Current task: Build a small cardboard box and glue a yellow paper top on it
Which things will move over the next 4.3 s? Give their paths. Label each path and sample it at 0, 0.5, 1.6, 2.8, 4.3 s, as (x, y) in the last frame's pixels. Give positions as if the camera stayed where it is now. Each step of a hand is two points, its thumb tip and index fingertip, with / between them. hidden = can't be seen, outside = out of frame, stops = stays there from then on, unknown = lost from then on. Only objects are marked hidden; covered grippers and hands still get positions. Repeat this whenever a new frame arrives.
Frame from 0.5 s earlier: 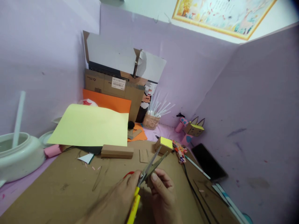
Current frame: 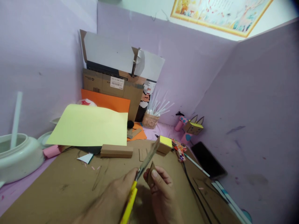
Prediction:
scissors with red and yellow handles: (136, 179) hidden (119, 180) stops
small brown cardboard piece: (151, 174) (153, 171) (129, 183) (135, 182) (135, 180)
right hand: (153, 172)/(153, 169) (155, 168)/(155, 167) (140, 175)/(133, 183) (140, 177)/(137, 184) (138, 177)/(140, 178)

